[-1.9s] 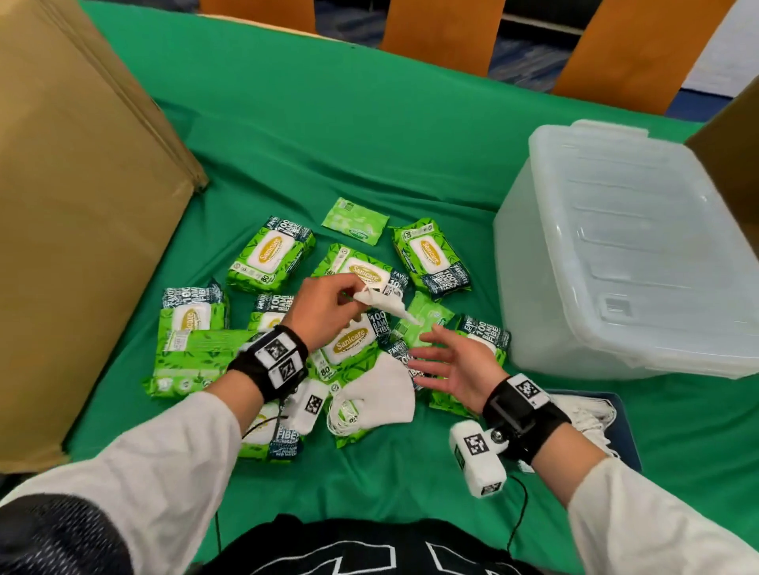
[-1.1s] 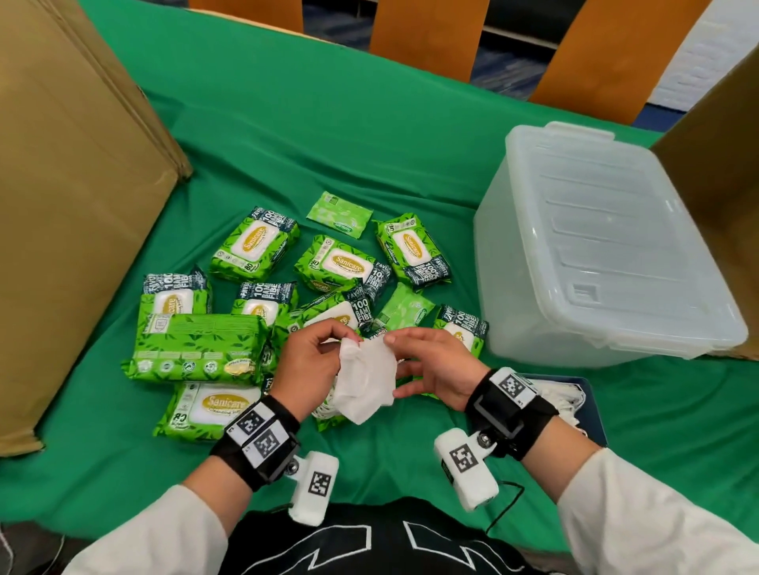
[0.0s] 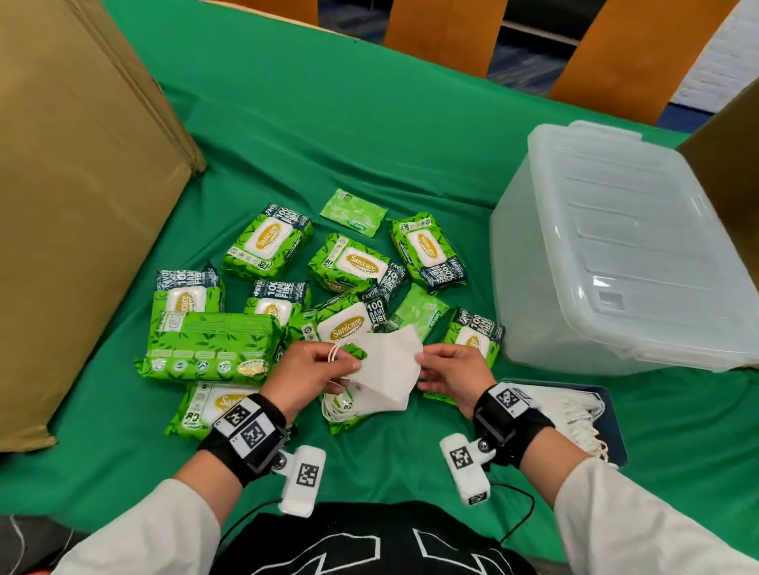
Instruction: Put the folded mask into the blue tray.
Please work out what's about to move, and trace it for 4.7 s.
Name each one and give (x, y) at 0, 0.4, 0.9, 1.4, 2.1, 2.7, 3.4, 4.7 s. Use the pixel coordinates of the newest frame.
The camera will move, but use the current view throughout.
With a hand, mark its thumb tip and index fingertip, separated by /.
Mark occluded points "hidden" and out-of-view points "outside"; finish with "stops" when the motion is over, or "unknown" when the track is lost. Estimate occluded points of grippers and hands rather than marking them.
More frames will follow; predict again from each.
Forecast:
white folded mask: (388, 364) (380, 380) (378, 381) (378, 380) (377, 386) (412, 377) (457, 389) (621, 432)
small stack of white masks: (368, 400) (368, 400) (368, 400) (368, 400) (375, 386) (409, 383) (469, 404) (661, 443)
left hand: (356, 363)/(356, 364) (348, 395)/(342, 392) (344, 400)/(333, 397) (344, 374)/(340, 352) (361, 376)/(355, 360) (406, 378)/(408, 354) (430, 395)/(448, 374) (653, 433)/(646, 436)
right hand: (416, 360)/(418, 358) (405, 368)/(409, 364) (403, 367)/(408, 362) (410, 386)/(417, 385) (385, 386)/(386, 383) (424, 364)/(422, 366) (475, 409)/(484, 391) (614, 442)/(624, 433)

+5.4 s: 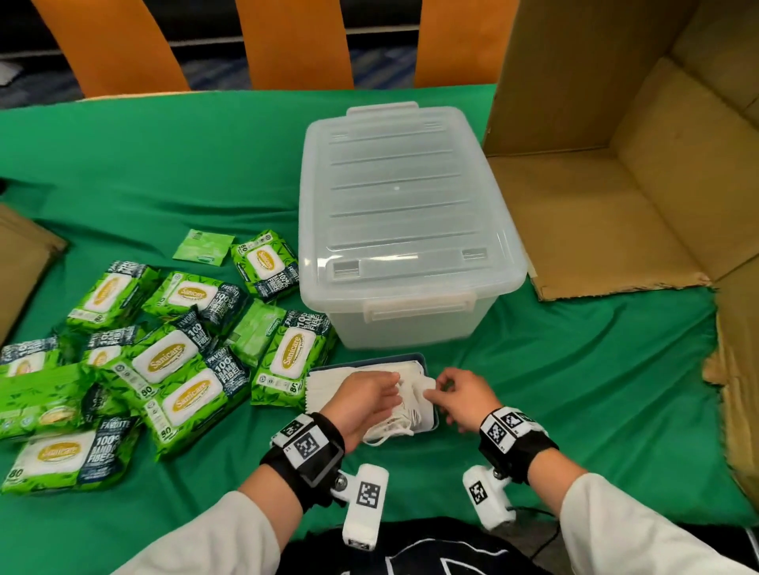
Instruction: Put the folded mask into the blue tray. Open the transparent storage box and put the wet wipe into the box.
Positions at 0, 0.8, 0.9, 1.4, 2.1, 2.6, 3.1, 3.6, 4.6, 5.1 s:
small stack of white masks: (413, 401) (477, 399) (478, 409) (480, 406) stops
blue tray of masks: (370, 394) (426, 394) (427, 403) stops
transparent storage box: (407, 241) (407, 241) (407, 241) (410, 236) (426, 255) (418, 246) (419, 245) (423, 246) (435, 256) (434, 259)
transparent box lid: (406, 204) (406, 204) (406, 204) (406, 204) (431, 222) (420, 215) (421, 213) (428, 212) (441, 227) (437, 232)
left hand: (396, 373)/(400, 377) (374, 370)/(376, 384) (376, 369)/(375, 388) (319, 247)/(320, 257) (382, 270)/(373, 279) (363, 243)/(362, 245) (354, 237)/(355, 237) (359, 231)/(356, 228) (303, 190)/(305, 210) (267, 209)/(285, 253)
right hand: (422, 393)/(437, 393) (465, 365)/(479, 369) (464, 374)/(481, 378) (435, 269)/(423, 281) (537, 251)/(535, 248) (547, 286)/(538, 254) (539, 293)/(542, 281) (516, 251)/(517, 247) (557, 233)/(555, 224) (554, 236)/(553, 231)

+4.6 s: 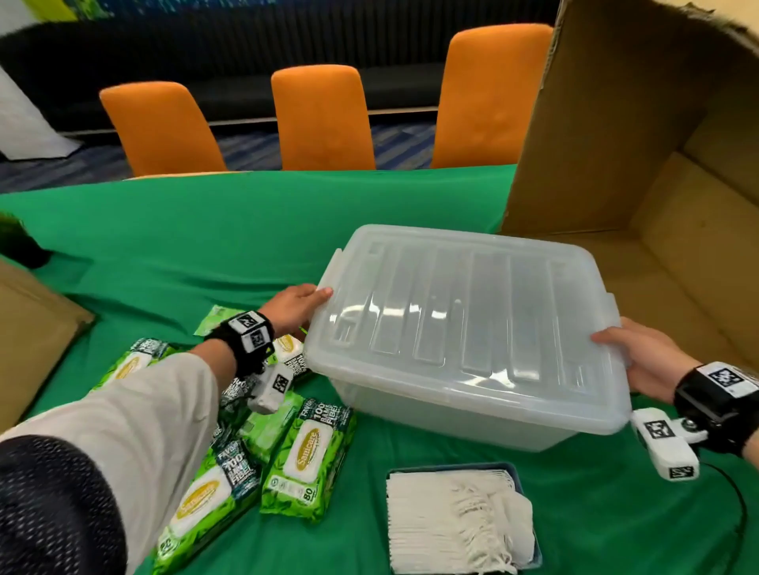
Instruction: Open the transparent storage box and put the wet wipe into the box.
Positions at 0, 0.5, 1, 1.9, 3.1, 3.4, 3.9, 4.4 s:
transparent storage box: (460, 350) (458, 350) (450, 347) (419, 345) (415, 326) (408, 336) (408, 342) (416, 343)
transparent box lid: (466, 320) (461, 322) (451, 313) (411, 317) (519, 306) (511, 310) (514, 314) (392, 241)
left hand: (329, 287)/(329, 303) (292, 307)/(307, 347) (382, 349)/(381, 351) (333, 376)/(335, 360) (470, 424)/(488, 389) (432, 447)/(466, 408) (463, 465)/(468, 420) (241, 429)/(246, 421)
right hand: (591, 336)/(586, 323) (588, 341)/(585, 331) (575, 347)/(572, 334) (505, 404)/(531, 420) (568, 417)/(561, 355) (535, 424)/(538, 359) (542, 442)/(542, 371) (427, 481)/(428, 464)

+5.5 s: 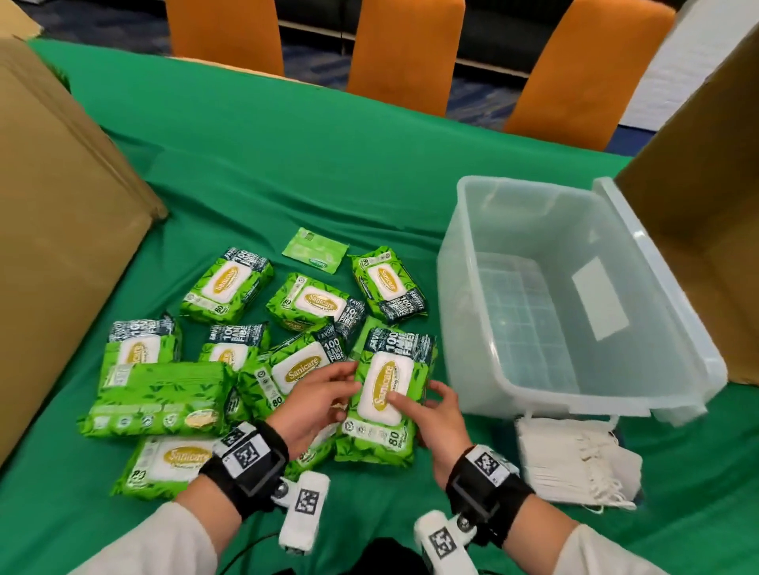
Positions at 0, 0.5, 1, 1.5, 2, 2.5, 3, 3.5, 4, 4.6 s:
green wet wipe pack: (385, 394) (511, 220) (518, 241) (506, 248) (518, 242) stops
green wet wipe pack: (296, 369) (306, 362) (315, 355) (307, 360) (315, 340) (379, 328) (549, 210) (519, 278) (521, 273) (530, 272)
green wet wipe pack: (311, 445) (311, 445) (311, 445) (311, 445) (311, 445) (311, 445) (311, 445) (311, 445) (334, 418) (355, 351)
left hand: (358, 387)/(359, 365) (362, 319)/(365, 298) (335, 341)/(318, 311) (329, 353)/(311, 322) (333, 341)/(296, 305) (359, 295)/(381, 300) (360, 352)/(345, 336) (353, 400)/(336, 368) (350, 432)/(327, 380) (371, 358)/(359, 336)
right hand: (387, 397)/(414, 383) (520, 232)/(523, 208) (518, 251)/(520, 220) (536, 253)/(519, 228) (488, 191)/(494, 175) (386, 312)/(386, 289) (546, 220)/(552, 177) (529, 279)/(521, 250) (519, 263)/(532, 246) (401, 324)/(410, 303)

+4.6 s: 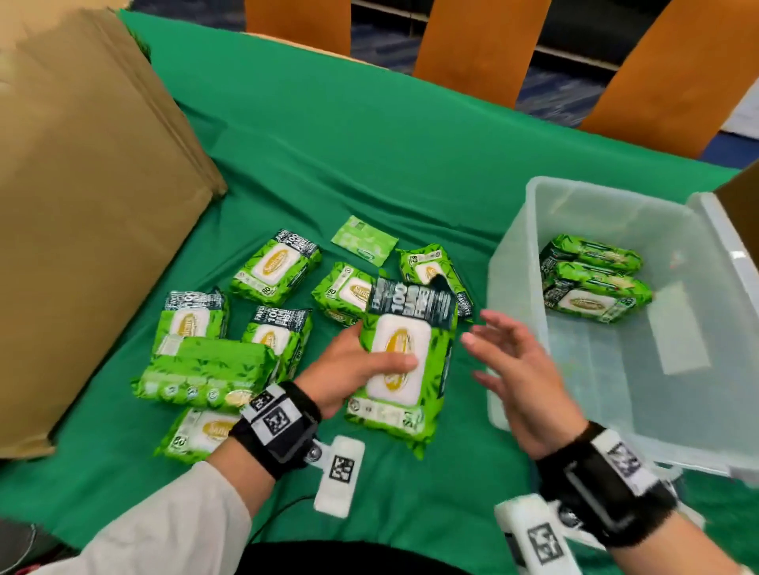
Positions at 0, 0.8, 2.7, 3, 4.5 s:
green wet wipe pack: (401, 358) (437, 396) (586, 318) (589, 316) (598, 310)
green wet wipe pack: (206, 372) (232, 373) hidden (389, 361) (598, 344)
left hand: (418, 369)/(405, 341) (222, 426)/(245, 332) unknown
right hand: (458, 340)/(466, 316) (434, 393)/(425, 387) (585, 332)/(591, 298) (592, 330)/(598, 292) (598, 360)/(599, 321)

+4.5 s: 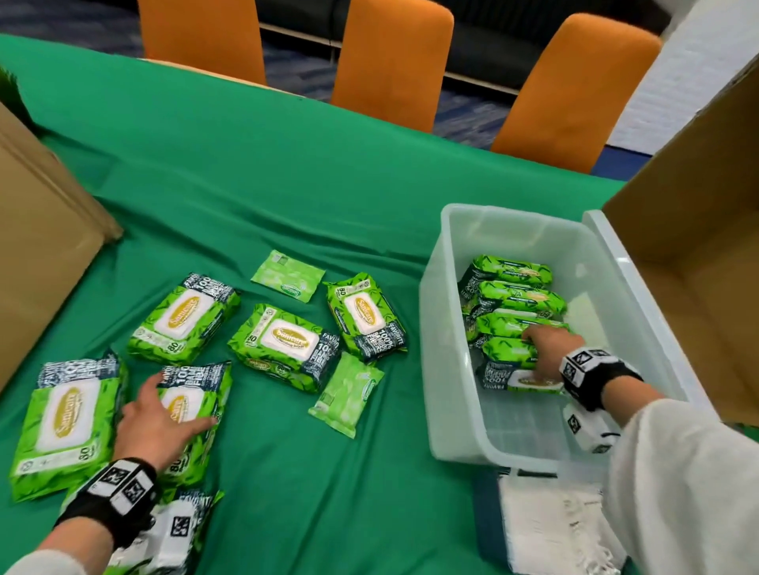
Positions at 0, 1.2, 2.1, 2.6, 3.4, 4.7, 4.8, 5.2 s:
green wet wipe pack: (186, 417) (247, 390) (372, 426) (407, 454) (536, 381) (527, 406) stops
green wet wipe pack: (160, 539) (160, 539) (137, 545) (205, 485) (301, 423) (510, 373) (542, 369) (543, 426)
left hand: (216, 421)/(156, 377) (281, 399)/(211, 346) outside/(164, 480) (228, 503)/(215, 416) (299, 404)/(316, 403) (470, 401)/(445, 348) (468, 419)/(446, 350) (496, 469)/(494, 426)
right hand: (525, 377)/(522, 337) (486, 332)/(496, 342) (378, 398)/(376, 381) (406, 431)/(407, 403) (532, 401)/(514, 356) (522, 386)/(509, 325) (552, 389)/(532, 310) (554, 431)/(522, 379)

